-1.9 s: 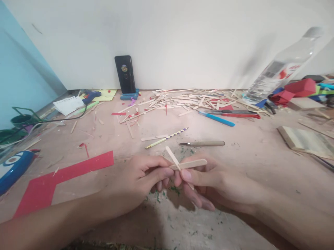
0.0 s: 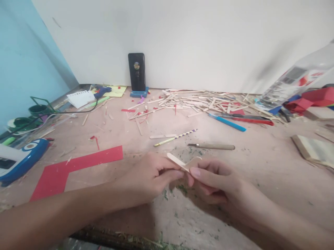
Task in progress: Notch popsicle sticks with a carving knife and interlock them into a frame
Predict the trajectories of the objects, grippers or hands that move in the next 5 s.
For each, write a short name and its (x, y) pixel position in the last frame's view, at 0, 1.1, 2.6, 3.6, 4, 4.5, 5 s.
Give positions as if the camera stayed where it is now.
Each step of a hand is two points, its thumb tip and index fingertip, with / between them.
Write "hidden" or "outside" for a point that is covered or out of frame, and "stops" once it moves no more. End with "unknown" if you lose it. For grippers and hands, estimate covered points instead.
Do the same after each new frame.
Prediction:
notched wooden popsicle stick: (187, 167) (183, 159) (185, 156) (189, 164) (192, 168) (197, 171) (195, 169)
notched wooden popsicle stick: (184, 166) (183, 160) (184, 156) (186, 163) (187, 168) stops
left hand: (212, 173)/(217, 188) (213, 165)/(202, 183) (210, 163)/(210, 178) (208, 168)/(219, 179) (207, 169)/(215, 177) (208, 172)/(220, 183) (207, 171)/(214, 179)
right hand: (218, 169)/(221, 186) (220, 173)/(225, 186) (215, 162)/(214, 177) (219, 170)/(219, 184) (220, 174)/(223, 190) (218, 168)/(224, 186) (217, 168)/(222, 188)

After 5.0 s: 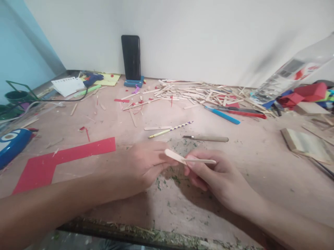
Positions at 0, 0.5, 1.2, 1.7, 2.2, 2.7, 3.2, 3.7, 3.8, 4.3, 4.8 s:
notched wooden popsicle stick: (190, 160) (186, 159) (187, 153) (180, 161) (168, 152) (168, 163) (166, 144) (166, 155) (169, 157) (164, 158) (169, 161)
notched wooden popsicle stick: (183, 160) (181, 159) (183, 155) (178, 162) (167, 154) (168, 164) (168, 146) (169, 155) (173, 158) (170, 163) (172, 165)
slotted wooden popsicle stick: (158, 128) (158, 128) (158, 128) (158, 128) (158, 128) (158, 128) (158, 128) (155, 121) (161, 119) (174, 151) (178, 169)
left hand: (202, 162)/(209, 170) (204, 165)/(218, 173) (206, 159)/(219, 163) (209, 165)/(210, 175) (202, 154)/(193, 166) (197, 168)/(191, 174) (206, 146)/(203, 159) (216, 162)/(211, 160) (215, 166)/(210, 165) (212, 167)/(211, 169) (207, 166)/(217, 170)
right hand: (212, 159)/(217, 179) (211, 161)/(221, 183) (216, 154)/(215, 173) (220, 139)/(216, 145) (198, 133)/(195, 129) (198, 133)/(196, 124) (198, 128)/(194, 119) (195, 122)/(194, 115) (198, 121)/(197, 116) (231, 139)/(223, 144) (232, 150)/(220, 158)

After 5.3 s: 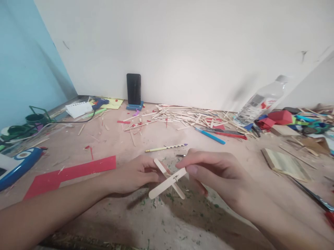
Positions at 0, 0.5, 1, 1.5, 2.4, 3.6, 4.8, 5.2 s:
notched wooden popsicle stick: (167, 176) (169, 180) (171, 175) (172, 174) (174, 179) (171, 172) (170, 172) (168, 176)
slotted wooden popsicle stick: (173, 179) (166, 179) (163, 177) (159, 177) (163, 177) (170, 168) (167, 170) (166, 176)
left hand: (197, 183)/(210, 184) (200, 182)/(206, 190) (199, 178)/(201, 185) (197, 178)/(196, 183) (196, 174)/(192, 184) (194, 174)/(193, 183) (192, 173)/(191, 185) (191, 178)/(185, 187)
right hand: (213, 164)/(204, 170) (207, 168)/(198, 173) (203, 165)/(199, 170) (200, 171)/(202, 180) (200, 185)/(197, 173) (201, 169)/(218, 193) (195, 192)/(192, 187) (197, 184)/(190, 183)

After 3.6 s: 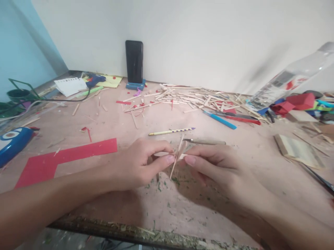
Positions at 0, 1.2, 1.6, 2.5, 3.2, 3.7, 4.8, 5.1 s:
notched wooden popsicle stick: (176, 156) (175, 157) (174, 161) (174, 166) (172, 156) (174, 157) (173, 144) (170, 142)
notched wooden popsicle stick: (175, 160) (172, 162) (170, 165) (174, 174) (168, 161) (170, 162) (171, 146) (168, 140)
slotted wooden popsicle stick: (178, 153) (172, 154) (171, 161) (173, 167) (167, 157) (168, 156) (171, 151) (170, 145)
left hand: (203, 159)/(201, 169) (201, 159)/(199, 170) (201, 164)/(193, 173) (199, 172)/(193, 182) (199, 161)/(194, 172) (201, 164)/(198, 172) (203, 153)/(202, 163) (200, 148)/(205, 152)
right hand: (213, 155)/(231, 180) (203, 178)/(201, 173) (206, 170)/(199, 169) (204, 171)/(207, 187) (216, 157)/(210, 153) (212, 165)/(204, 168) (211, 149)/(203, 142) (207, 153)/(200, 151)

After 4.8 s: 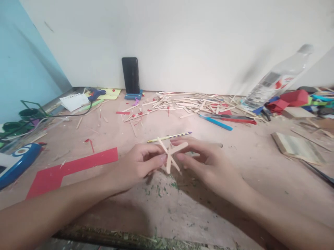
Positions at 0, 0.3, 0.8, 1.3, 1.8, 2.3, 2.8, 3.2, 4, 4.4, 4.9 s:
notched wooden popsicle stick: (170, 152) (168, 150) (175, 139) (171, 145) (168, 149) (167, 150) (170, 147) (171, 142) (172, 152) (172, 154) (173, 155)
notched wooden popsicle stick: (169, 154) (166, 148) (174, 137) (172, 144) (169, 151) (169, 148) (168, 146) (172, 141) (171, 150) (172, 156) (171, 153)
slotted wooden popsicle stick: (169, 158) (168, 153) (175, 141) (175, 149) (170, 154) (168, 154) (170, 148) (171, 145) (173, 155) (172, 156) (171, 158)
left hand: (198, 158)/(199, 168) (196, 154)/(202, 158) (201, 155)/(199, 149) (196, 150)/(192, 144) (196, 151)/(195, 149) (196, 153)/(195, 153) (196, 148)/(194, 147) (193, 142)/(191, 141) (200, 155)/(198, 151) (202, 157)/(199, 155) (202, 159)/(201, 150)
right hand: (206, 154)/(199, 147) (202, 158)/(196, 156) (210, 144)/(213, 162) (208, 149)/(202, 151) (207, 153)/(205, 157) (207, 152)/(202, 154) (209, 146)/(205, 145) (213, 143)/(209, 142) (205, 157)/(206, 157) (206, 157)/(201, 159) (205, 158)/(196, 156)

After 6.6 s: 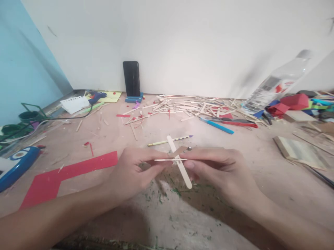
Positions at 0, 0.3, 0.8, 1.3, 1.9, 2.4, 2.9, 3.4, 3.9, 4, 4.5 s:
notched wooden popsicle stick: (173, 160) (177, 159) (171, 172) (166, 177) (170, 182) (170, 195) (176, 169) (175, 168) (172, 166) (171, 165) (174, 167)
notched wooden popsicle stick: (176, 155) (176, 154) (153, 143) (156, 153) (160, 155) (165, 164) (156, 156) (156, 153) (152, 148) (151, 147) (154, 151)
slotted wooden popsicle stick: (179, 162) (181, 163) (176, 174) (171, 181) (171, 183) (176, 199) (172, 173) (171, 165) (169, 164) (167, 163) (173, 166)
left hand: (197, 164)/(208, 161) (199, 168)/(207, 164) (189, 157)/(190, 160) (201, 159)/(190, 174) (203, 160)/(192, 177) (213, 175)/(197, 189) (201, 161)/(192, 172) (199, 157)/(191, 171) (194, 153)/(186, 170) (193, 153)/(185, 170) (203, 161)/(196, 165)
right hand: (211, 165)/(206, 156) (207, 169)/(204, 158) (208, 173)/(200, 173) (204, 182)/(191, 183) (200, 196)/(195, 190) (204, 213)/(208, 225) (201, 174)/(197, 172) (195, 172)/(195, 175) (191, 168)/(192, 176) (190, 169)/(191, 177) (200, 162)/(196, 175)

